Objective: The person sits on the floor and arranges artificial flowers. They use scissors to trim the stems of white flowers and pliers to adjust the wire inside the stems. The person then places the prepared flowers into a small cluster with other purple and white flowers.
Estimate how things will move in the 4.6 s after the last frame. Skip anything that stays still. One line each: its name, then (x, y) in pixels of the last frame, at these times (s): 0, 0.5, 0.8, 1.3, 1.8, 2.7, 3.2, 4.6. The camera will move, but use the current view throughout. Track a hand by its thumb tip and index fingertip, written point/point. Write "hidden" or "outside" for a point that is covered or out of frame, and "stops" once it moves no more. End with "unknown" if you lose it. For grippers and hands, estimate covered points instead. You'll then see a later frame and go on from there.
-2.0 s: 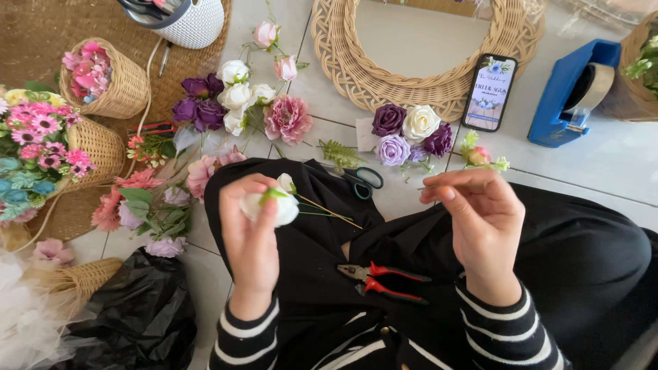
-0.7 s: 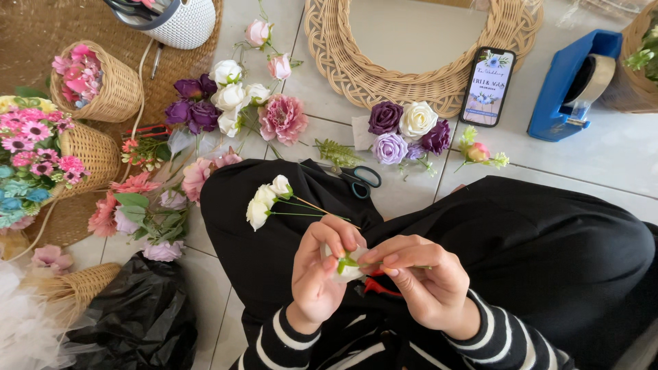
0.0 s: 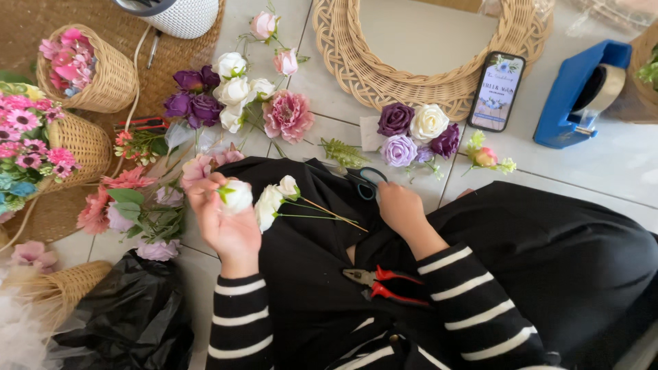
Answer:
white rose head: (235, 196) (233, 183) (229, 185) (266, 242) (321, 275) (222, 192) (229, 183) (302, 224)
short green stem piece: hidden hidden hidden (300, 227) (348, 249) hidden hidden hidden
left hand: (215, 195)/(215, 192) (214, 178)/(214, 176) (212, 179)/(215, 177) (284, 236)/(285, 230) (341, 265)/(342, 260) (239, 182)/(221, 179) (245, 176)/(227, 171) (325, 245)/(287, 238)
right hand: (385, 199)/(386, 195) (310, 148)/(312, 145) (303, 143)/(304, 138) (317, 235)/(307, 228) (370, 255)/(356, 248) (363, 174)/(360, 174) (338, 156)/(338, 152) (368, 247)/(351, 238)

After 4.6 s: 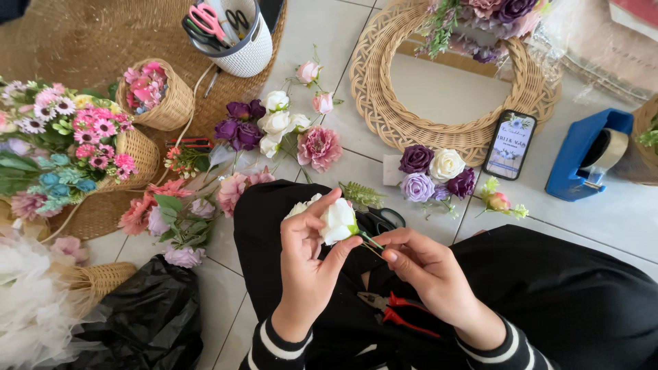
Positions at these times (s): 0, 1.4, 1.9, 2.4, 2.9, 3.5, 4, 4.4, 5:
white rose head: (337, 221) (394, 165) (399, 172) (397, 170) (387, 176) stops
left hand: (355, 241)/(324, 230) (389, 164)/(390, 164) (398, 174)/(396, 168) (396, 171)/(393, 156) (385, 177)/(387, 167) (386, 176)/(387, 169) (386, 175)/(386, 172) (387, 175)/(387, 175) (388, 180)/(385, 173)
right hand: (388, 253)/(373, 245) (439, 202)/(447, 204) (436, 203)/(445, 207) (477, 160)/(477, 170) (458, 166)/(452, 175) (455, 167)/(451, 176) stops

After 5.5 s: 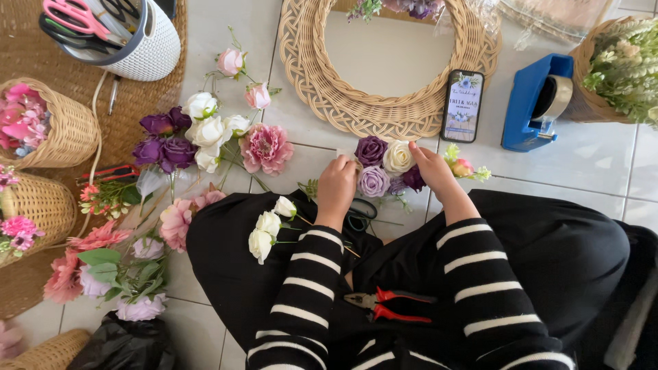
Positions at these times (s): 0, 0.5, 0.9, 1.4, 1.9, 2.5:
left hand: (354, 167)/(353, 169) (347, 170)/(342, 156) (344, 169)/(345, 158) (351, 171)/(346, 161) (354, 170)/(349, 164) (350, 171)/(348, 172)
right hand: (408, 141)/(407, 152) (418, 141)/(412, 153) (433, 143)/(415, 155) (415, 174)/(415, 156) (406, 174)/(412, 155) (404, 165)/(409, 155)

